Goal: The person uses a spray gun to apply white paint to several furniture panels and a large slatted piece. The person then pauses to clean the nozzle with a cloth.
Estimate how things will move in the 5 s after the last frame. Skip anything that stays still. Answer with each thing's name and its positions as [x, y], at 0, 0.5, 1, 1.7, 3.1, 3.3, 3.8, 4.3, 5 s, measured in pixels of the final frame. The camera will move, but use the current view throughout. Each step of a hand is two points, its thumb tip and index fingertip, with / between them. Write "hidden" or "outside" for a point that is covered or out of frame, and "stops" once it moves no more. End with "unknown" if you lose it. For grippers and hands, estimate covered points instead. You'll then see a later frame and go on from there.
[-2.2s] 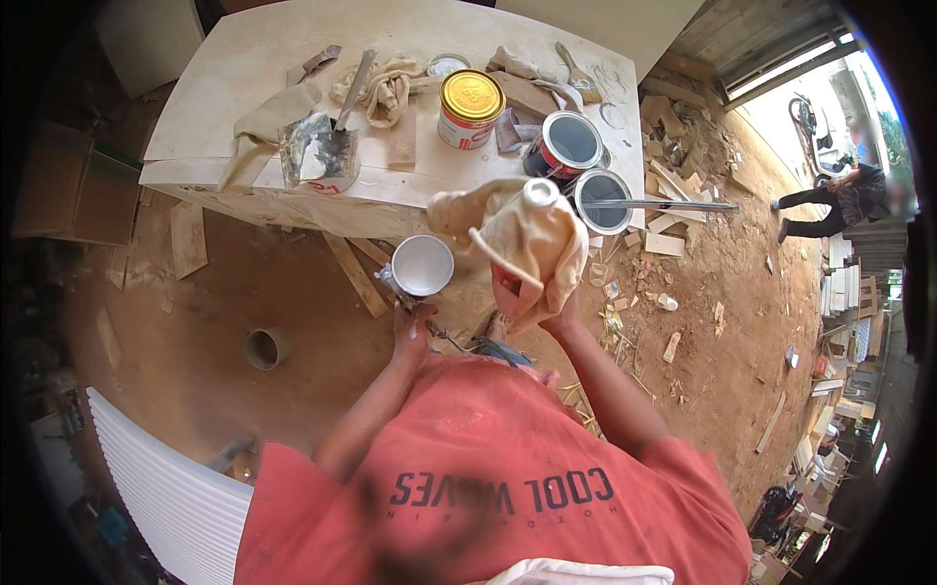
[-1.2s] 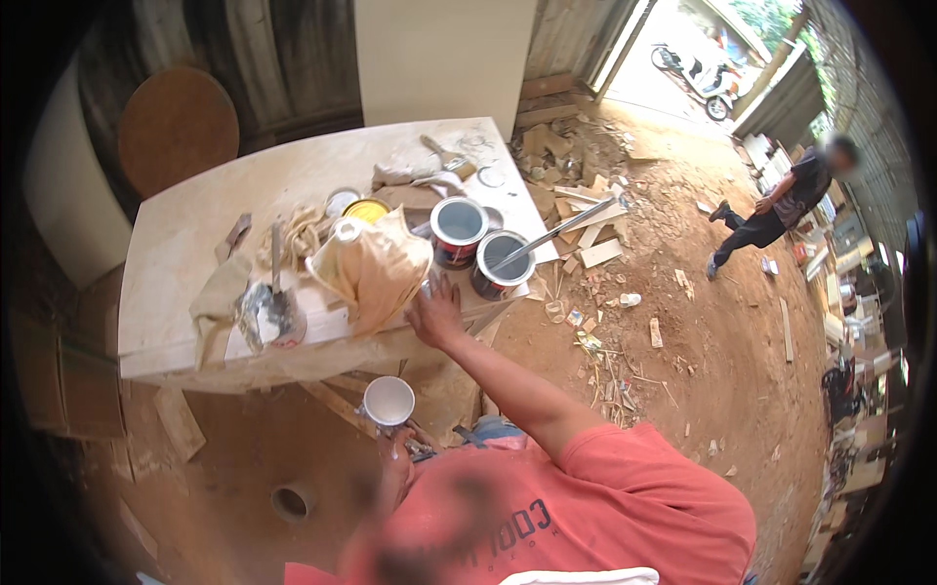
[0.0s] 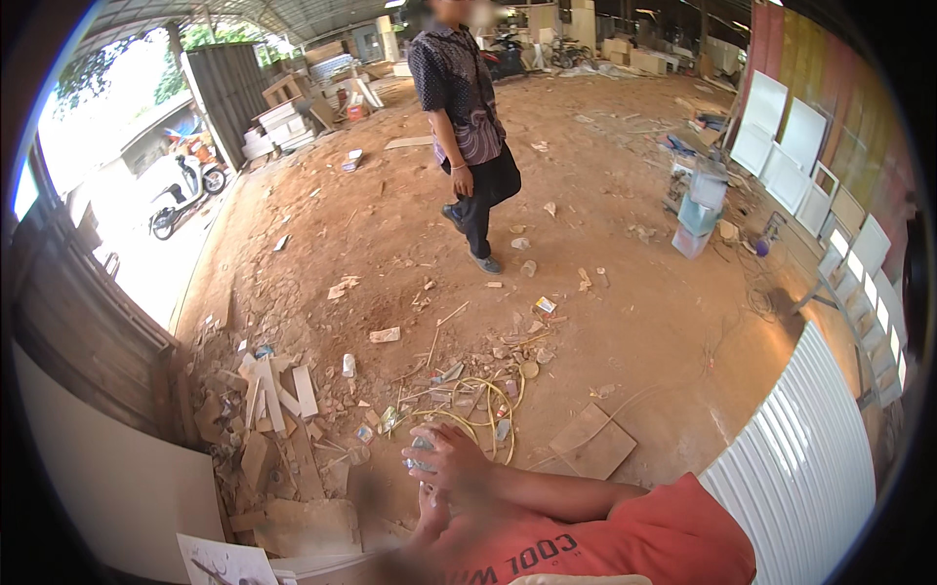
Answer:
metal spray gun with paint cup: [426, 471] [498, 397] [567, 317] [715, 252] [817, 224] [830, 243] [855, 284] [881, 332] [898, 381]
round paint-stained cup lid: [422, 448] [535, 354] [588, 309] [717, 232] [827, 220] [843, 244] [870, 289] [895, 336] hidden
long air hose: [476, 407] [589, 398] [640, 333] [748, 260] hidden hidden [832, 264] [852, 282] hidden
left hand: [441, 484]/[449, 485] [499, 425]/[505, 424] [566, 332]/[568, 332] [723, 255]/[725, 260] unknown
right hand: [421, 477]/[411, 458] [511, 382]/[518, 359] [765, 385]/[775, 414] [702, 277]/[716, 259] [810, 227]/[811, 231] [824, 242]/[823, 248] [853, 272]/[852, 277] [880, 321]/[877, 325] [900, 372]/[897, 376]

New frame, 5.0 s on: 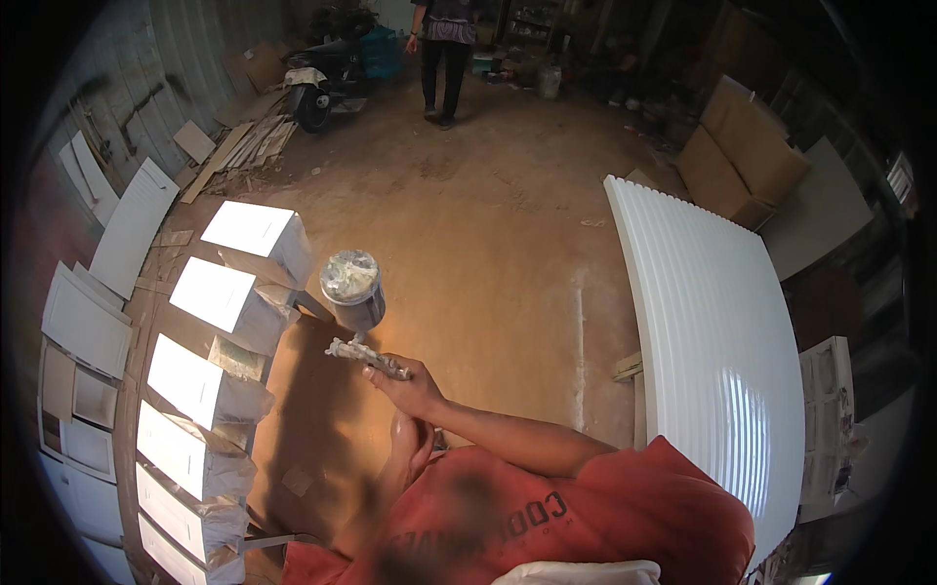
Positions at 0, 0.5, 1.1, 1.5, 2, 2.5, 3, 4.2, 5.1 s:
metal spray gun with paint cup: [360, 339] [339, 225] [292, 198] [272, 214] [234, 255] [238, 215] [271, 226] [242, 223] [264, 194]
round paint-stained cup lid: [348, 275] [341, 171] [274, 156] [252, 172] [210, 212] [225, 172] [270, 184] [233, 179] [255, 160]
long air hose: hidden hidden [310, 351] [279, 368] [279, 391] [352, 410] [346, 465] [307, 459] [352, 391]
left hand: [412, 399]/[420, 391] [372, 280]/[380, 274] [337, 234]/[338, 227] [320, 251]/[321, 245] [288, 290]/[289, 280] [346, 418]/[347, 420] [342, 509]/[346, 515] [286, 486]/[289, 489] [347, 415]/[348, 420]
right hand: [366, 370]/[368, 367] [337, 241]/[339, 248] [294, 202]/[301, 212] [273, 221]/[280, 230] [243, 265]/[249, 275] [241, 230]/[249, 241] [265, 242]/[274, 254] [236, 241]/[251, 250] [264, 208]/[275, 215]

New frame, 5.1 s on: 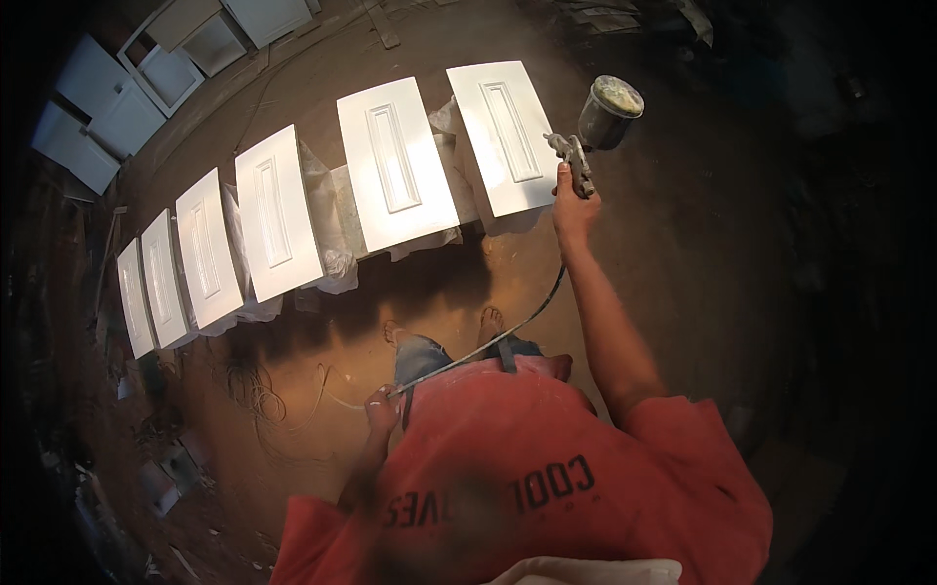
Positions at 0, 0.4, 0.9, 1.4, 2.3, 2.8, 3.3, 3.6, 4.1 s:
metal spray gun with paint cup: [580, 148] [563, 175] [569, 207] [612, 229] [607, 266] [582, 280] [574, 303] [585, 304] [576, 321]
round paint-stained cup lid: [618, 97] [596, 112] [611, 150] [666, 190] [666, 231] [636, 234] [626, 256] [637, 260] [634, 286]
long air hose: [425, 377] [434, 384] [418, 385] [405, 387] [394, 389] [395, 388] [396, 389] stops
left hand: [399, 393]/[396, 393] [411, 402]/[408, 404] [393, 400]/[390, 401] [377, 398]/[375, 400] [371, 401]/[367, 401] stops
right hand: [562, 167]/[560, 181] [551, 193]/[550, 210] [550, 229]/[551, 242] [585, 242]/[576, 263] [581, 278]/[573, 293] [560, 299]/[554, 312] [549, 325]/[547, 334] [566, 323]/[558, 337] [553, 341]/[549, 350]

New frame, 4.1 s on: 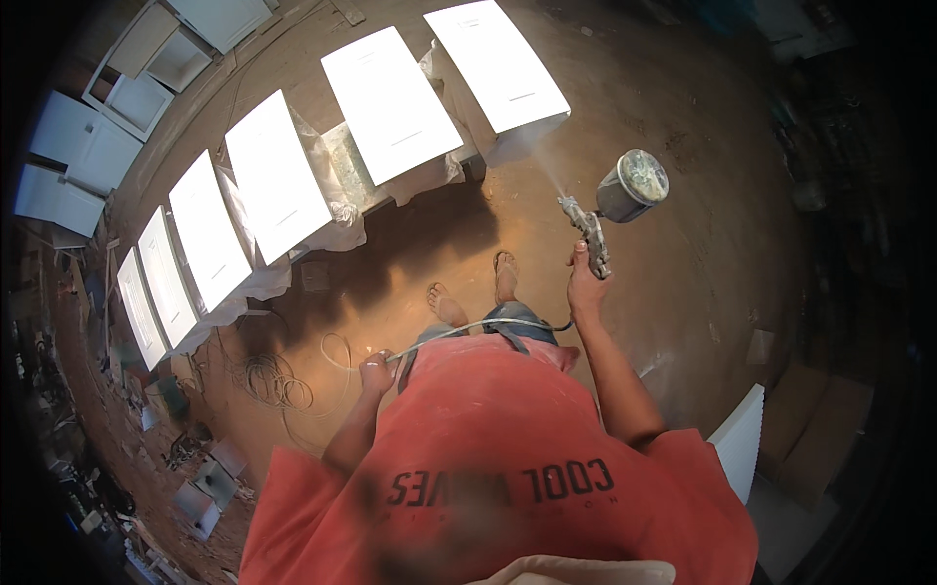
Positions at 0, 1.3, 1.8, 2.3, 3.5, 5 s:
metal spray gun with paint cup: [594, 219] [462, 219] [485, 178] [465, 166] [481, 125] [478, 51]
round paint-stained cup lid: [644, 175] [484, 140] [515, 100] [490, 86] [509, 48] outside
long air hose: [417, 345] [412, 350] [417, 342] [374, 289] [371, 282] [416, 346]
left hand: [398, 358]/[394, 360] [393, 362]/[387, 365] [389, 354]/[380, 343] [468, 248]/[485, 236] [485, 225]/[509, 223] [387, 368]/[385, 364]
right hand: [576, 242]/[573, 255] [461, 255]/[467, 260] [472, 212]/[481, 226] [448, 197]/[459, 217] [459, 153]/[471, 165] [456, 73]/[478, 88]

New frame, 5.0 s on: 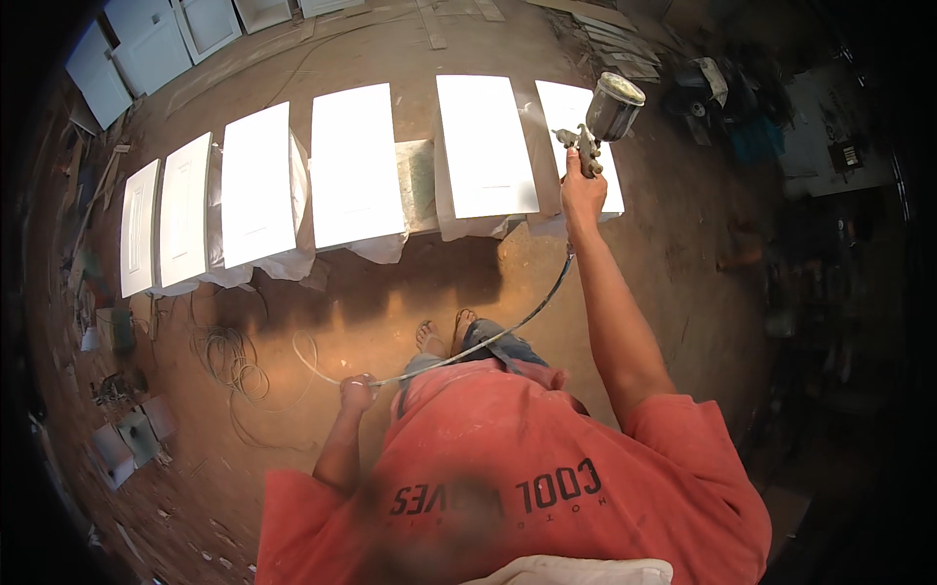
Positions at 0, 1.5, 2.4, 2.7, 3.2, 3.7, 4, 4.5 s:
metal spray gun with paint cup: [590, 140] [417, 93] [390, 168] [407, 180] [400, 208] [435, 241] [417, 255] [415, 272]
round paint-stained cup lid: [622, 88] [421, 25] [407, 86] [430, 100] [429, 131] [477, 168] [460, 183] [457, 200]
long air hose: [410, 374] [372, 389] [324, 388] [325, 388] [323, 392] stops
left hand: [376, 387]/[374, 383] [351, 415]/[350, 411] [296, 404]/[296, 400] [297, 405]/[297, 401] [294, 408]/[294, 406] stops
right hand: [569, 151]/[572, 169] [403, 118]/[415, 132] [371, 196]/[389, 210] [386, 208]/[406, 217] [376, 238]/[393, 239] [409, 258]/[417, 278] [394, 277]/[403, 293] [391, 294]/[399, 311]

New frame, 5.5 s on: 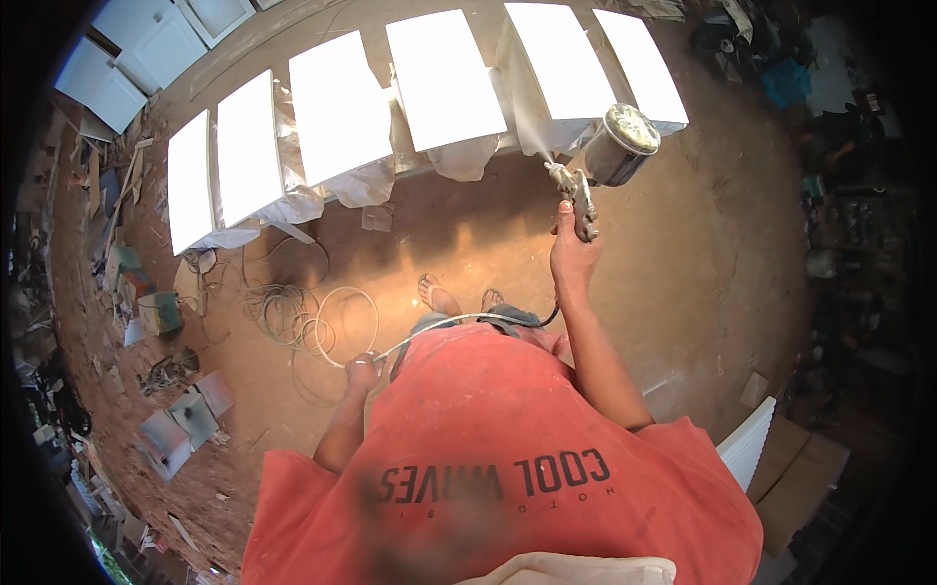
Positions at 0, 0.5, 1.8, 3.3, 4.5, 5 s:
metal spray gun with paint cup: [584, 183] [506, 213] [418, 242] [342, 192] [405, 57] [328, 52]
round paint-stained cup lid: [632, 129] [520, 138] [437, 168] [345, 104] outside outside
long air hose: [406, 341] [409, 355] [367, 383] [344, 357] [339, 355] [337, 339]
left hand: [383, 359]/[380, 358] [392, 375]/[389, 375] [349, 403]/[347, 401] [319, 375]/[319, 374] [312, 367]/[312, 361] [309, 353]/[309, 348]
right hand: [561, 202]/[560, 220] [501, 244]/[500, 249] [407, 274]/[416, 281] [330, 223]/[350, 235] [389, 82]/[412, 102] [320, 75]/[340, 91]

